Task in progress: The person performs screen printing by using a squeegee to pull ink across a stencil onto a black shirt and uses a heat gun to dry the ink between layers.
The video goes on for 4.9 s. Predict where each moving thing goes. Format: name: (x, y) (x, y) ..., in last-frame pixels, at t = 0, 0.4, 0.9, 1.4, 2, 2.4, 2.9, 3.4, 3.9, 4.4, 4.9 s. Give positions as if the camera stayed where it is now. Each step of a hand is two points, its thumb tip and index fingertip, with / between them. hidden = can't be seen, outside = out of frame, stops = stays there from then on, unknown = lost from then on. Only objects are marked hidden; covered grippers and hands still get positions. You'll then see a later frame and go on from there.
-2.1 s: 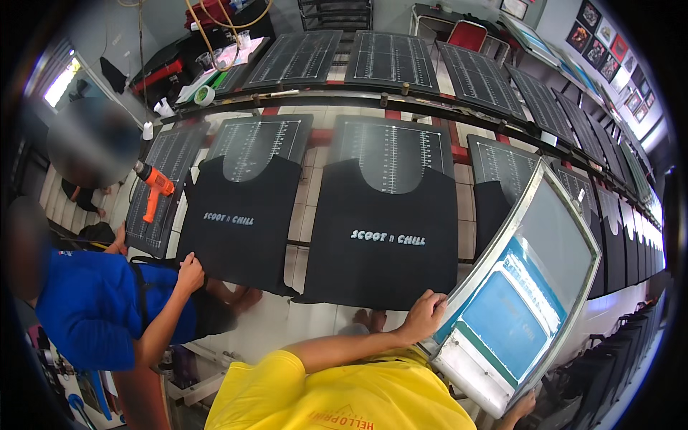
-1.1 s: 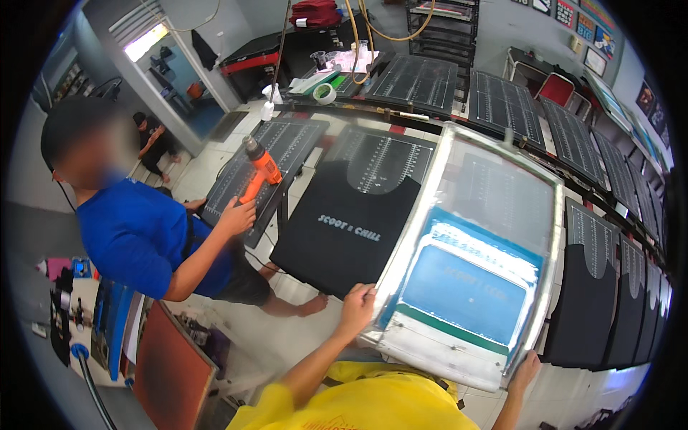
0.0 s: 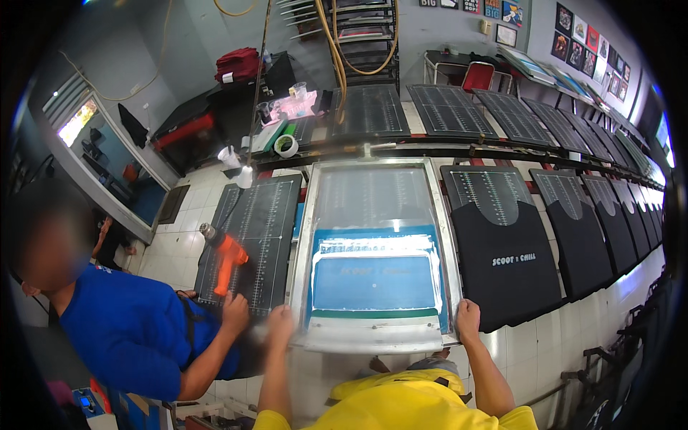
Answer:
metal squeegee with green blade: (373, 331) (373, 331) (373, 331) (373, 331) (375, 329) (377, 299) (378, 251) (379, 300) (380, 310) stops
left hand: (285, 307)/(286, 307) (287, 309)/(289, 310) (286, 313)/(290, 312) (309, 349)/(313, 354) (377, 355)/(382, 368) (380, 353)/(379, 372) (381, 355)/(378, 372) (379, 354)/(378, 371) (345, 338)/(343, 324) (323, 320)/(329, 309) (324, 311)/(330, 305)
right hand: (463, 301)/(458, 307) (463, 300)/(459, 306) (457, 301)/(453, 305) (457, 301)/(463, 290) (395, 345)/(382, 327) (396, 309)/(391, 295) (392, 258)/(390, 247) (394, 308)/(392, 298) (398, 314)/(394, 308) (435, 318)/(427, 304) (433, 317)/(427, 304)

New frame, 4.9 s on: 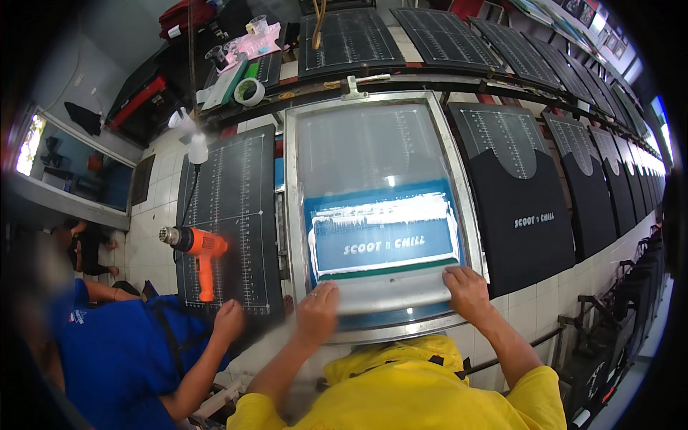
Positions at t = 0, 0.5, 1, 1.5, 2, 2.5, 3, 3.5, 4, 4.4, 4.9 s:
aluminium screen printing frame with blue stencil: (376, 213) (376, 213) (376, 213) (376, 213) (379, 201) (375, 203) (379, 206) (477, 193) (563, 205) (575, 202) (575, 188)
metal squeegee with green blade: (389, 291) (383, 229) (389, 292) (390, 311) (528, 261) stops
left hand: (330, 298)/(335, 290) (319, 248)/(326, 235) (324, 310)/(332, 295) (333, 337)/(338, 314) (291, 302)/(289, 296) (281, 300)/(285, 304) (271, 292)/(274, 289) (353, 284)/(352, 283) (504, 262)/(502, 267) (532, 252)/(527, 251) (547, 243)/(543, 242)
right hand: (454, 289)/(447, 277) (447, 230)/(443, 224) (454, 292)/(450, 282) (433, 333)/(445, 301) (478, 271)/(477, 262) (471, 266)/(468, 261) (471, 262)/(469, 256) (544, 261)/(542, 254) (589, 264)/(589, 259) (602, 247)/(601, 242) (602, 225)/(600, 221)

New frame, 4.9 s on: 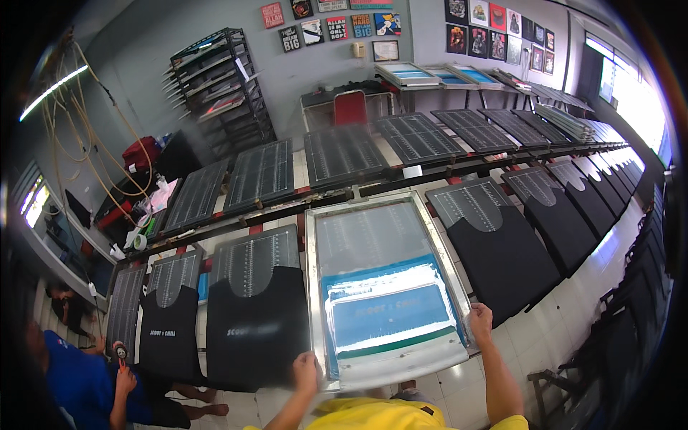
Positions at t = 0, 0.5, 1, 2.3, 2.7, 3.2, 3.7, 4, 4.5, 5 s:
metal squeegee with green blade: (401, 362) (401, 362) (401, 362) (413, 342) (402, 294) (391, 280) (408, 333) (414, 348) (395, 295) (412, 358)
left hand: (311, 354)/(314, 353) (317, 356)/(319, 355) (316, 357)/(318, 362) (424, 370)/(430, 374) (419, 371)/(423, 385) (418, 373)/(420, 388) stops
right hand: (473, 311)/(471, 305) (474, 300)/(471, 296) (470, 303)/(467, 299) (437, 347)/(428, 337) (419, 300)/(413, 291) (408, 286)/(406, 277) (428, 335)/(422, 325) (432, 342)/(427, 338) (414, 299)/(411, 292) (432, 364)/(425, 348)

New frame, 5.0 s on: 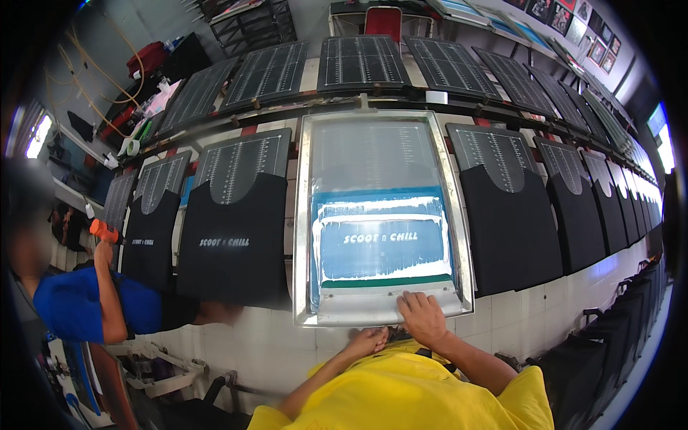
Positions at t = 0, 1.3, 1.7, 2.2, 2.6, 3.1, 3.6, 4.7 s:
metal squeegee with green blade: (387, 303) (384, 305) (384, 305) (387, 292) (383, 305) (379, 233) (382, 291) (382, 290)
left hand: (386, 327)/(387, 340) (289, 296)/(289, 295) (302, 303)/(296, 294) (324, 306)/(333, 291) (322, 314)/(332, 298) (318, 242)/(328, 229) (319, 297)/(330, 281) (318, 297)/(329, 281)
right hand: (404, 320)/(402, 300) (468, 272)/(465, 269) (454, 295)/(458, 275) (447, 297)/(442, 283) (445, 301)/(441, 292) (438, 236)/(435, 230) (443, 288)/(438, 276) (443, 283)/(440, 275)

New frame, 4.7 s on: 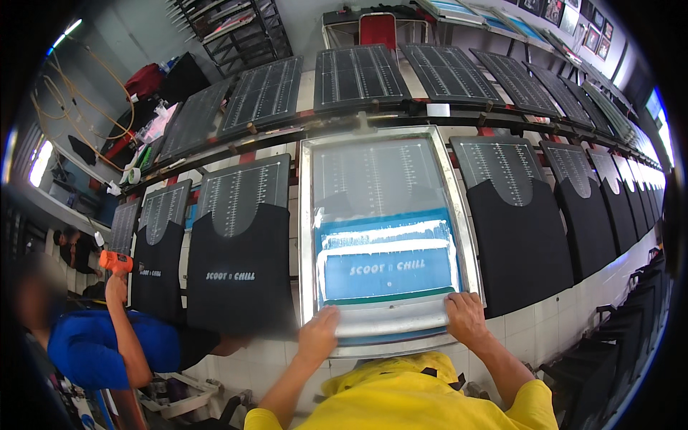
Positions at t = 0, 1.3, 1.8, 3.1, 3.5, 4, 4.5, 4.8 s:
aluminium screen printing frame with blue stencil: (385, 234) (385, 234) (385, 234) (382, 231) (378, 233) (378, 230) (387, 240) (441, 233)
metal squeegee with green blade: (390, 317) (387, 275) (388, 284) (532, 300) stops
left hand: (327, 327)/(337, 312) (325, 290)/(336, 275) (323, 303)/(334, 287) (296, 316)/(297, 317) (289, 315)/(291, 320) (286, 312)/(290, 316) (286, 320)/(289, 320) (352, 329)/(355, 334)
right hand: (452, 308)/(448, 300) (447, 276)/(445, 270) (451, 290)/(450, 283) (472, 294)/(471, 288) (472, 295)/(470, 287) (470, 288)/(466, 285) (484, 294)/(477, 293) (525, 290)/(518, 290)

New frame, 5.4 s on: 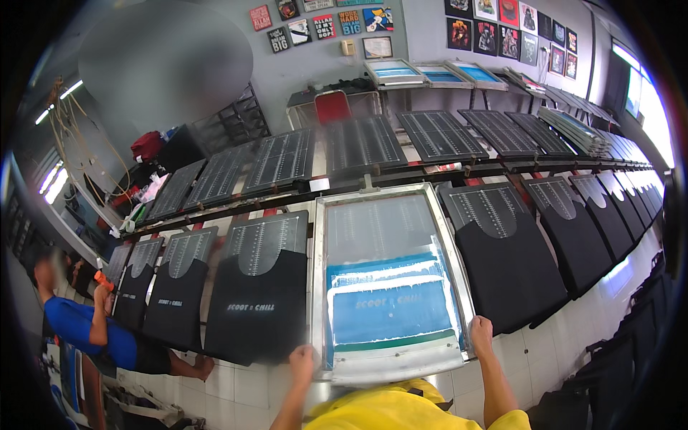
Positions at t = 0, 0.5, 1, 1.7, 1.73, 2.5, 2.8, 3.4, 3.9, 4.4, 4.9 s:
metal squeegee with green blade: (396, 359) (396, 359) (396, 359) (396, 359) (396, 359) (396, 359) (396, 359) (396, 359) (398, 347) (400, 310) (393, 278)
left hand: (308, 347)/(310, 347) (311, 343)/(312, 344) (312, 344)/(313, 348) (310, 341)/(310, 342) (310, 340)/(310, 340) (312, 349)/(312, 343) (316, 349)/(314, 344) (315, 345)/(313, 343) (397, 375)/(402, 381) (405, 369)/(407, 386) (406, 373)/(405, 389)
right hand: (476, 318)/(472, 324) (476, 312)/(472, 318) (473, 315)/(470, 320) (475, 310)/(476, 304) (476, 310)/(479, 302) (480, 315)/(482, 307) (475, 314)/(473, 308) (474, 313)/(475, 307) (429, 363)/(413, 348) (421, 315)/(418, 304) (412, 285)/(409, 274)

